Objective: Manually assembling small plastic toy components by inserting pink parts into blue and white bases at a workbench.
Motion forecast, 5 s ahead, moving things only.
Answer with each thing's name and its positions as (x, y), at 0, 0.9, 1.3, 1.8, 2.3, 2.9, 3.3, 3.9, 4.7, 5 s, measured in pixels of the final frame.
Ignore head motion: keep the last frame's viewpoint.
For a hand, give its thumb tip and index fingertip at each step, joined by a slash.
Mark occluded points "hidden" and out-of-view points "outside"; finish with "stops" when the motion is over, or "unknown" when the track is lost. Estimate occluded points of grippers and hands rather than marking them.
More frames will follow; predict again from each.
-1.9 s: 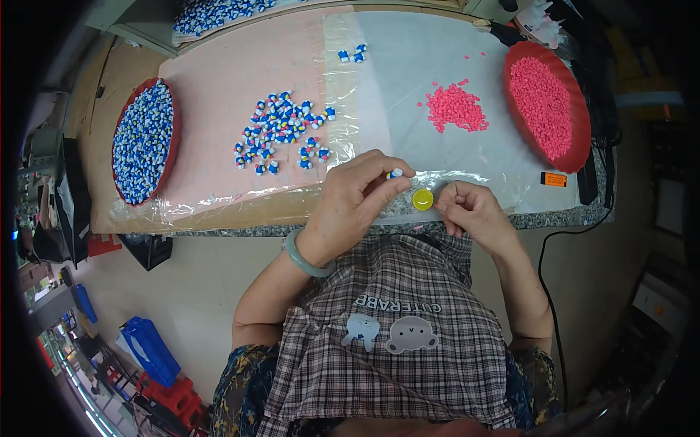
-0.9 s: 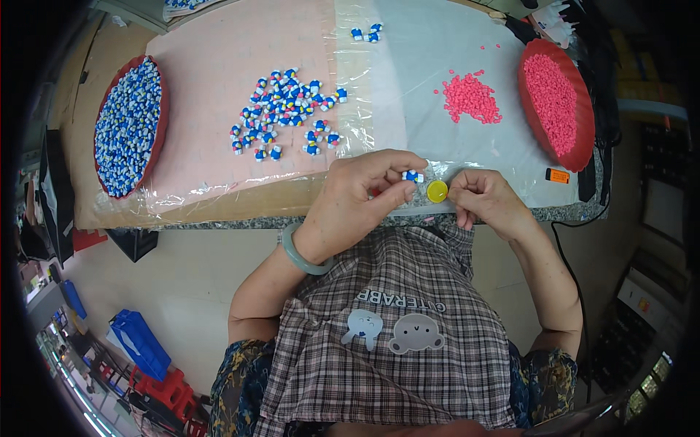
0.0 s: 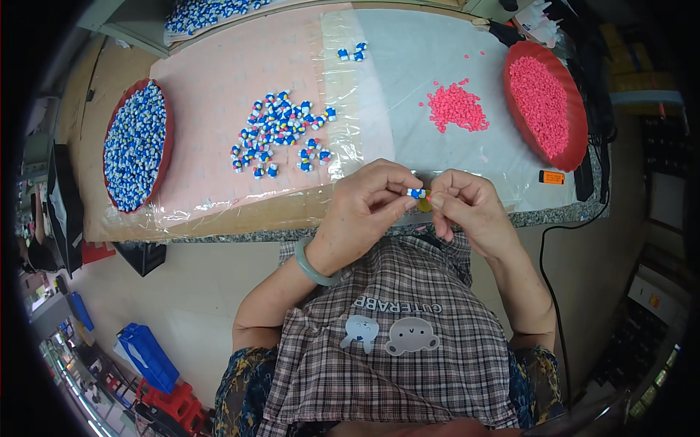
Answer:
blue and white toy base: (342, 55) (342, 55) (342, 55) (342, 55) (347, 60) (391, 139) (426, 169) (420, 175) (407, 176) (408, 180)
left hand: (410, 202)/(415, 183) (413, 200)/(419, 188) (288, 131)/(292, 118) (340, 62)/(344, 49) (344, 63)/(347, 53) (394, 152)/(395, 135) (437, 176)/(436, 169) (433, 181)/(429, 177) (406, 186)/(422, 166) (403, 188)/(413, 171)
right hand: (432, 196)/(433, 202) (423, 192)/(424, 194) (457, 141)/(461, 138) (449, 134)/(454, 133) (446, 131)/(451, 127) (452, 135)/(453, 129) (453, 166)/(448, 170) (442, 180)/(443, 177) (441, 202)/(444, 207) (438, 203)/(441, 210)

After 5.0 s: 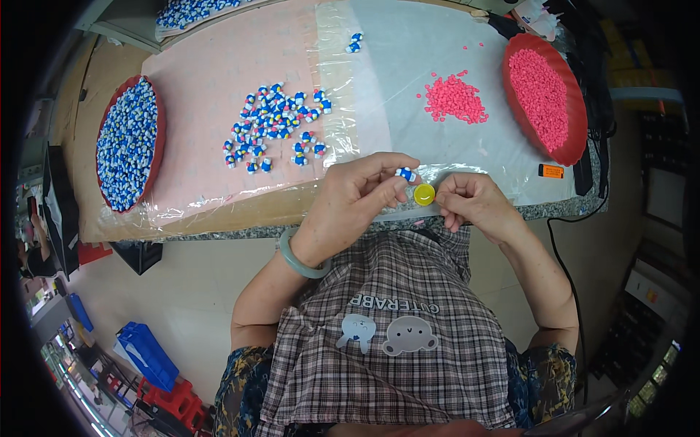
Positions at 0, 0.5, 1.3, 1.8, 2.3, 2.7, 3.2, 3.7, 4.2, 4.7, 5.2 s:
blue and white toy base: (406, 174) (405, 181) (415, 190) (425, 192) (423, 195) (421, 187) (416, 176) (416, 180) hidden hidden hidden
blue and white toy base: (354, 47) (354, 47) (354, 47) (354, 47) (354, 47) (354, 47) (354, 47) (354, 47) (354, 47) (359, 46) (378, 76)
small pink plastic part: hidden (436, 198) (438, 198) (434, 196) (430, 189) (427, 183) (422, 176) (422, 181) hidden hidden hidden
left hand: (400, 182)/(410, 164) (404, 192)/(414, 175) (409, 197)/(420, 183) (417, 199)/(430, 182) (417, 200)/(427, 187) (415, 192)/(422, 177) (409, 185)/(413, 164) (408, 187)/(415, 170) (284, 115)/(287, 96) (356, 53)/(357, 42) (376, 81)/(385, 69)
right hand: (436, 197)/(440, 204) (436, 196)/(440, 202) (442, 194)/(442, 202) (436, 195)/(438, 198) (431, 194)/(431, 198) (427, 183)/(428, 185) (424, 181)/(426, 171) (428, 182)/(429, 174) (446, 123)/(449, 117) (471, 140)/(471, 133) (465, 143)/(466, 137)

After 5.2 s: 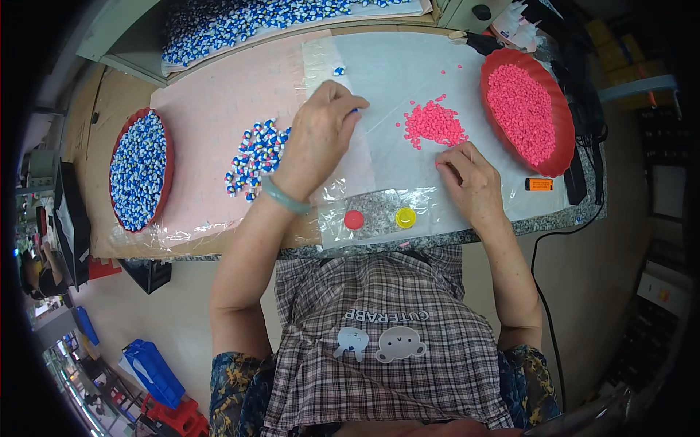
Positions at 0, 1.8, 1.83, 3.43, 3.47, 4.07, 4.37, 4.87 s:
blue and white toy base: (355, 110) hidden hidden (383, 193) (384, 193) (383, 190) (386, 194) (389, 189)
left hand: (355, 115)/(363, 103) (414, 209)/(415, 204) (414, 209)/(416, 205) (376, 197)/(397, 181) (377, 197)/(397, 181) (376, 194)/(395, 178) (375, 199)/(395, 184) (373, 190)/(384, 174)
right hand: (446, 166)/(447, 160) (424, 205)/(428, 199) (425, 205)/(429, 199) (434, 216)/(430, 211) (437, 213)/(434, 208) (450, 203)/(447, 200) (447, 205)/(442, 198) (442, 226)/(439, 218)

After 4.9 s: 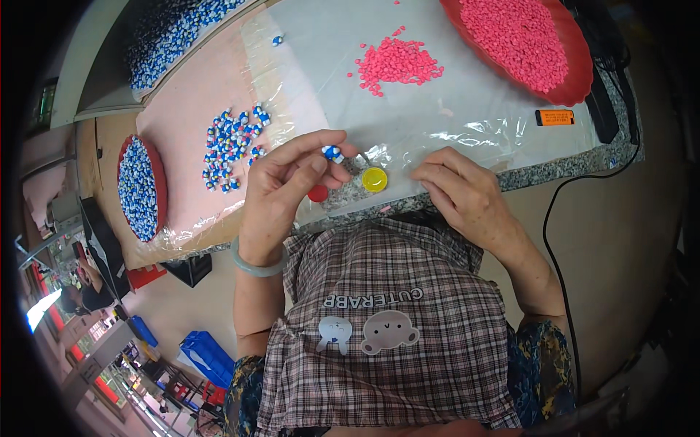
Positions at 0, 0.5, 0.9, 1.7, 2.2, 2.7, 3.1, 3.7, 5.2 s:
blue and white toy base: (332, 154) (329, 157) (326, 155) (319, 157) (315, 161) (318, 164) (338, 175) (375, 197) (348, 179)
small pink plastic part: hidden hidden hidden (388, 188) hidden hidden hidden (398, 199) hidden
left hand: (321, 158)/(337, 136) (321, 160)/(332, 137) (319, 158)/(330, 136) (311, 163)/(323, 138) (308, 166)/(321, 143) (312, 170)/(324, 146) (337, 181)/(350, 163) (391, 203)/(389, 194) (351, 192)/(355, 170)
right hand: (429, 183)/(423, 174) (410, 175)/(401, 166) (414, 175)/(401, 172) (410, 191)/(407, 181) (402, 189)/(404, 182) (404, 190)/(403, 181) (415, 185)/(418, 180) (407, 195)/(418, 173) (402, 182)/(407, 186)

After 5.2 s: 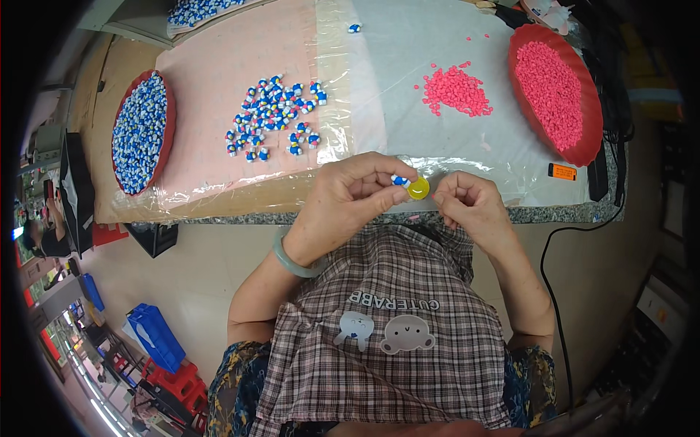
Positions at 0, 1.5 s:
blue and white toy base: (400, 180) (415, 188)

